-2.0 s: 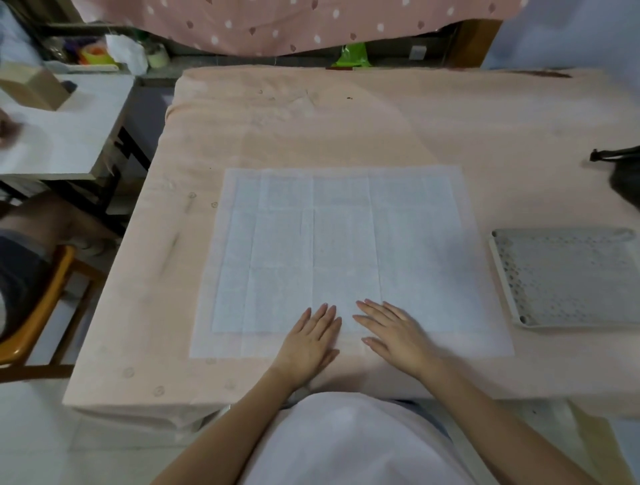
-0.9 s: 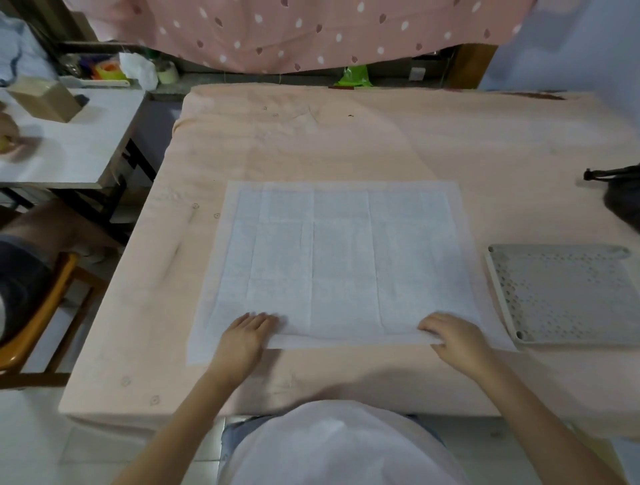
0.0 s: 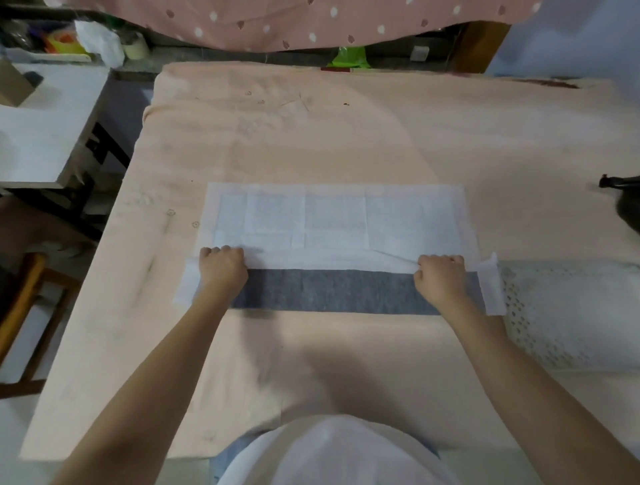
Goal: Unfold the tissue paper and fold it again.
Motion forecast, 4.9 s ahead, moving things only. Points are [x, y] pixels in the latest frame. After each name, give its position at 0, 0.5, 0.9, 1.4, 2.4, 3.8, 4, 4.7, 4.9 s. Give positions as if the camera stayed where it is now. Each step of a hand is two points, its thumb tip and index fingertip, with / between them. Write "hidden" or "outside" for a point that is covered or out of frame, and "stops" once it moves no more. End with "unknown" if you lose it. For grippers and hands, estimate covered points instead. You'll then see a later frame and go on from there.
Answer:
left hand: [230, 264]/[233, 259] [324, 305]/[320, 281] [326, 303]/[321, 278] [323, 302]/[313, 274] [321, 292]/[306, 266] [247, 275]/[231, 252] [289, 282]/[278, 260] [328, 203]/[322, 173] [330, 202]/[324, 171]
right hand: [426, 267]/[425, 275] [391, 291]/[396, 265] [339, 297]/[348, 274] [422, 295]/[433, 273] [404, 295]/[418, 273] [361, 295]/[370, 273] [370, 295]/[379, 274] [360, 200]/[359, 175] [356, 198]/[356, 179]

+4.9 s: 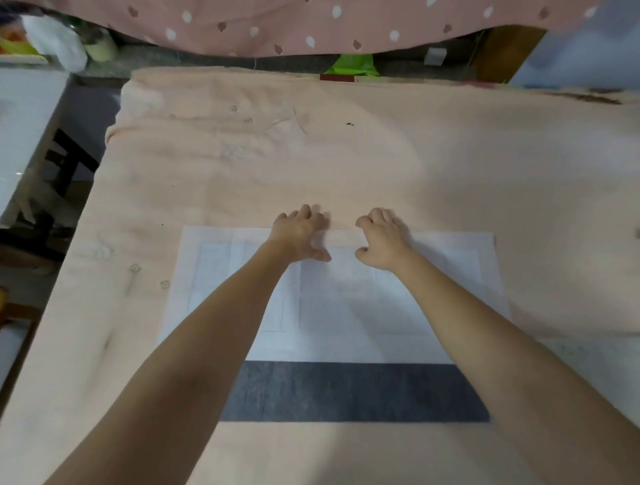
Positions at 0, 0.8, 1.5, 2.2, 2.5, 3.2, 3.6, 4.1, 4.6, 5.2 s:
white and gray tissue paper sheet: [338, 320] [347, 349] [340, 357] [339, 355] [336, 353] [326, 351] [327, 354] [329, 351] [345, 354] [345, 356]
left hand: [330, 256]/[323, 214] [290, 292]/[300, 274] [305, 363]/[305, 329] [345, 333]/[338, 298] [341, 330]/[335, 299] [344, 330]/[334, 296] [342, 330]/[333, 297] [343, 330]/[335, 296] [342, 329]/[337, 299] [236, 312]/[230, 283]
right hand: [361, 249]/[361, 224] [407, 283]/[397, 264] [403, 359]/[396, 324] [374, 339]/[371, 308] [341, 325]/[345, 297] [460, 314]/[475, 290] [372, 315]/[382, 284] [471, 308]/[497, 289] [345, 325]/[351, 295] [343, 329]/[351, 298]

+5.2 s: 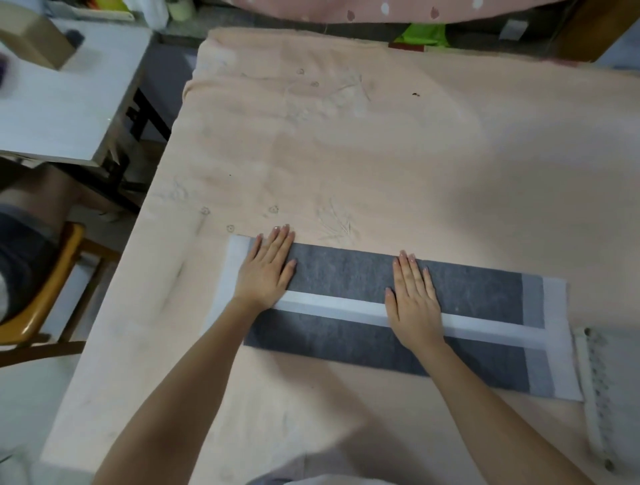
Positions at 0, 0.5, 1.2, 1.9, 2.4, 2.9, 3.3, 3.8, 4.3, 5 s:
white and gray tissue paper sheet: [390, 313] [389, 314] [386, 312] [384, 318] [408, 326] [432, 324] [447, 324] [455, 323] stops
left hand: [293, 260]/[287, 234] [332, 281]/[326, 253] [256, 245]/[238, 224] [246, 265]/[244, 270] [304, 256]/[309, 274] [347, 294]/[344, 258] [388, 307]/[382, 270] [402, 309]/[393, 273] [400, 312]/[388, 280] [396, 310]/[386, 278]
right hand: [391, 288]/[401, 262] [363, 286]/[380, 258] [362, 287]/[378, 261] [247, 305]/[262, 296] [320, 298]/[319, 288] [398, 312]/[400, 334] [444, 329]/[451, 350] [458, 331]/[470, 351] [434, 305]/[447, 277] [404, 290]/[414, 264]

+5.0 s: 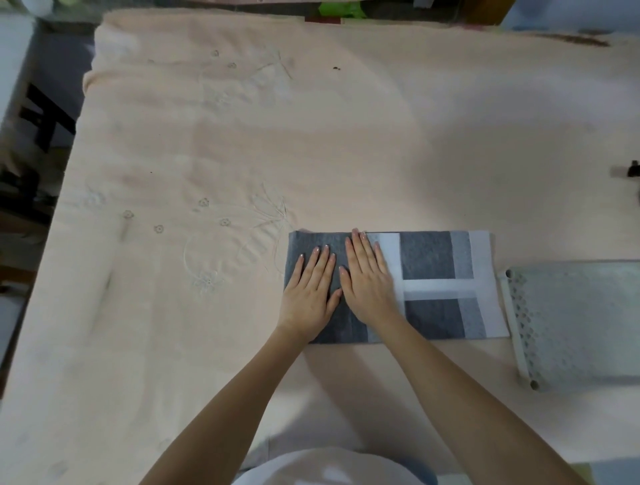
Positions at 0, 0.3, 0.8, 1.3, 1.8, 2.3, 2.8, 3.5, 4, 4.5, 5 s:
left hand: [339, 286]/[327, 256] [333, 274]/[321, 248] [326, 259]/[309, 229] [302, 230]/[297, 224] [321, 236]/[312, 218] [308, 253]/[285, 229] [319, 361]/[297, 306] [293, 338]/[288, 305] [323, 298]/[310, 270] [329, 269]/[320, 241] [314, 276]/[283, 247]
right hand: [345, 265]/[353, 239] [347, 266]/[353, 238] [352, 266]/[357, 238] [351, 267]/[356, 238] [352, 268]/[357, 238] [351, 268]/[356, 239] [349, 272]/[357, 240] [336, 305]/[342, 274] [342, 304]/[344, 274] [344, 263]/[350, 234] [353, 260]/[356, 230]

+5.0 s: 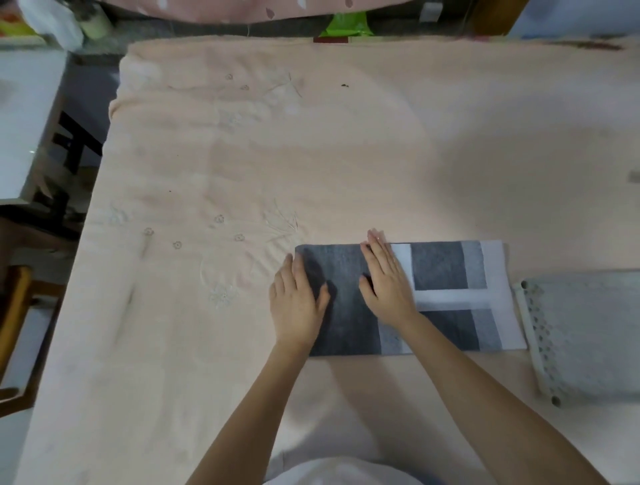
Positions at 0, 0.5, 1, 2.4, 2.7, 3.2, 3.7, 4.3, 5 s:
white and gray tissue paper sheet: [406, 297] [392, 307] [316, 326] [283, 326] stops
left hand: [325, 287]/[295, 259] [305, 316]/[288, 327] [251, 344]/[213, 318] [316, 314]/[301, 288] [310, 317]/[306, 283] [337, 311]/[327, 279] [337, 319]/[324, 289] [330, 337]/[319, 309] [260, 301]/[255, 281]
right hand: [364, 271]/[367, 242] [377, 322]/[384, 297] [333, 341]/[341, 310] [318, 346]/[321, 336] [337, 321]/[341, 287] [341, 318]/[344, 291] [344, 325]/[351, 293] [336, 316]/[342, 286] [320, 296]/[321, 260]

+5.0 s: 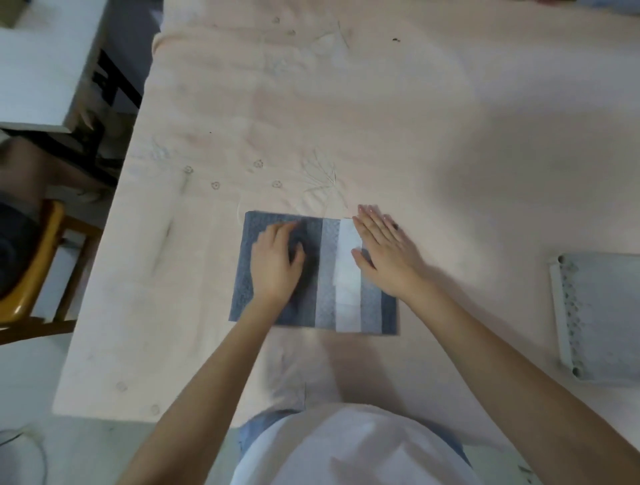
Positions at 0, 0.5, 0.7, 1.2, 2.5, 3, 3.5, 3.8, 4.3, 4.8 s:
white and gray tissue paper sheet: [317, 273] [318, 274] [316, 273] [317, 273] [363, 258] [367, 283] stops
left hand: [296, 245]/[292, 225] [267, 221]/[253, 212] [257, 210]/[231, 221] [261, 238]/[244, 252] [278, 258]/[290, 254] [295, 338]/[285, 297] [279, 323]/[282, 314] [276, 321]/[278, 315] [318, 306]/[304, 268] [315, 264]/[293, 260]
right hand: [355, 247]/[359, 212] [307, 263]/[315, 223] [377, 224]/[379, 210] [394, 255]/[380, 255] [449, 267]/[439, 264] [435, 298]/[447, 281] [375, 310]/[400, 275] [377, 309]/[400, 273] [380, 313]/[401, 274] [426, 275]/[434, 292]

